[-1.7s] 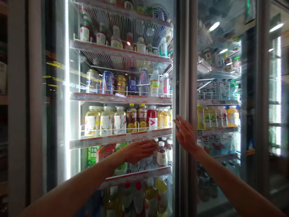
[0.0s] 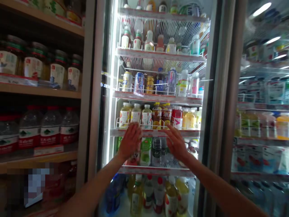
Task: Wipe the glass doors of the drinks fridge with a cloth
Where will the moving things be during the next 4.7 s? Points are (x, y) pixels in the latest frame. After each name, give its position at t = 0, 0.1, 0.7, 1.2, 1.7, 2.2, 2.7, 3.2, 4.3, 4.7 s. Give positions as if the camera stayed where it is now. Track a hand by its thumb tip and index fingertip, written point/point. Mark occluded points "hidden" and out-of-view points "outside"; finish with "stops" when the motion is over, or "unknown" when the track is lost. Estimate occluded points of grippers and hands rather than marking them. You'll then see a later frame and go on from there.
small beige cloth: (135, 127) (147, 126) (188, 131) (195, 131) (166, 119) (120, 127) (102, 160) (136, 162) (205, 137) (193, 138)
left hand: (137, 136)/(140, 126) (146, 137)/(148, 126) (134, 147)/(128, 132) (134, 149)/(128, 135) (133, 153)/(128, 139) (104, 170)/(103, 156) (92, 177)/(91, 162) (120, 174)/(122, 159) (146, 174)/(150, 162) (146, 178)/(150, 165)
right hand: (167, 138)/(162, 129) (156, 139)/(151, 129) (181, 141)/(181, 131) (187, 143)/(186, 133) (165, 136)/(162, 126) (125, 141)/(117, 133) (109, 166)/(100, 161) (143, 167)/(135, 163) (201, 151)/(203, 141) (190, 153)/(191, 144)

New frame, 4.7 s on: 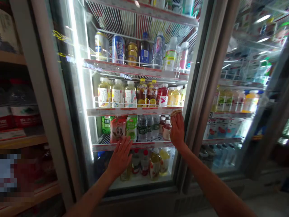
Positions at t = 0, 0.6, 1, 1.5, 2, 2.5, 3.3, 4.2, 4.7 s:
small beige cloth: (176, 114) (132, 133) (114, 142) (89, 160) (112, 141) (147, 124) (185, 113) (166, 106) (141, 112)
left hand: (130, 153)/(133, 141) (113, 156)/(114, 143) (97, 162)/(99, 148) (81, 168)/(80, 154) (93, 160)/(89, 147) (118, 154)/(117, 141) (123, 139)/(119, 127) (123, 133)/(119, 120) (122, 133)/(120, 120)
right hand: (171, 128)/(172, 119) (140, 141)/(131, 135) (121, 150)/(112, 145) (95, 164)/(85, 160) (121, 149)/(111, 145) (150, 139)/(144, 132) (174, 124)/(179, 116) (161, 120)/(162, 110) (146, 124)/(141, 114)

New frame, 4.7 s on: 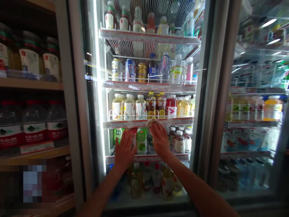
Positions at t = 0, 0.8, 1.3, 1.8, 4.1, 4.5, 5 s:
small beige cloth: (152, 124) (157, 113) (119, 125) (118, 122) (129, 111) (128, 102) (146, 108)
left hand: (135, 144)/(133, 132) (139, 143)/(137, 130) (120, 133)/(120, 124) (120, 129)/(118, 120) (131, 120)/(131, 109) (135, 113)/(133, 102) (140, 115)/(142, 104)
right hand: (157, 135)/(152, 126) (156, 125)/(159, 113) (169, 127)/(172, 116) (167, 131)/(167, 121) (156, 159)/(145, 151) (179, 122)/(181, 112) (179, 122)/(182, 112)

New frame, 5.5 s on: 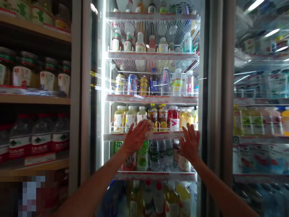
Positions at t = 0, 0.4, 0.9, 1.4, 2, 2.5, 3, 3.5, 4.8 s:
small beige cloth: (148, 127) (143, 120) (144, 123) (141, 107) (195, 107) (182, 111) (162, 97) (173, 81) (122, 69)
left hand: (139, 132)/(142, 121) (136, 126)/(137, 115) (137, 129)/(140, 118) (145, 124)/(138, 108) (131, 128)/(124, 112) (132, 128)/(124, 113) (126, 106)/(119, 94) (126, 106)/(120, 94) (100, 105)/(93, 93)
right hand: (181, 137)/(183, 127) (181, 137)/(182, 126) (181, 137)/(182, 127) (143, 121)/(142, 108) (184, 118)/(188, 106) (178, 125)/(181, 113) (170, 106)/(169, 94) (176, 90)/(176, 78) (123, 83)/(118, 71)

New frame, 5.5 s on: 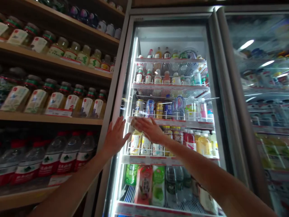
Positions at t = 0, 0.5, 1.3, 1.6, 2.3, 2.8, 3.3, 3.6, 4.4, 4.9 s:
small beige cloth: (135, 123) (167, 133) (208, 152) (206, 161) (188, 140) (159, 159) (155, 139) (144, 154) (134, 141) (138, 132)
left hand: (129, 132)/(126, 120) (157, 140)/(154, 127) (189, 167)/(187, 151) (189, 172)/(188, 155) (166, 170)/(164, 154) (154, 167)/(149, 152) (142, 165)/(137, 150) (138, 165)/(133, 150) (139, 141)/(132, 132) (144, 138)/(144, 128)
right hand: (145, 130)/(136, 123) (175, 140)/(167, 131) (215, 161)/(211, 149) (212, 172)/(208, 160) (187, 160)/(185, 147) (168, 164)/(161, 154) (160, 153)/(155, 142) (153, 160)/(146, 150) (188, 158)/(186, 147) (189, 160)/(187, 149)

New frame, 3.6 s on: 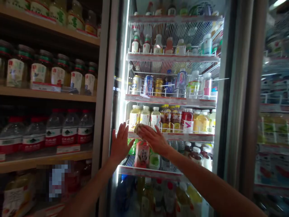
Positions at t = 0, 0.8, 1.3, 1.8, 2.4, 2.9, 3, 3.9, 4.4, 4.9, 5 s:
small beige cloth: (139, 129) (129, 117) (133, 109) (128, 107) (159, 125) (153, 133) (133, 124) (132, 136) (141, 155) (159, 142) (170, 142)
left hand: (134, 138)/(128, 125) (134, 117)/(126, 108) (139, 115)/(140, 105) (138, 114)/(136, 103) (151, 129)/(158, 120) (148, 139)/(154, 130) (141, 134)/(142, 124) (138, 146)/(139, 136) (136, 158)/(143, 151) (160, 152)/(167, 144) (169, 153)/(176, 145)
right hand: (148, 135)/(140, 125) (183, 133)/(181, 123) (183, 135)/(183, 125) (184, 135)/(183, 125) (184, 135)/(183, 125) (185, 135)/(183, 125) (185, 135)/(183, 125) (185, 136)/(184, 125) (186, 137)/(184, 127) (202, 159)/(201, 147) (207, 161)/(206, 150)

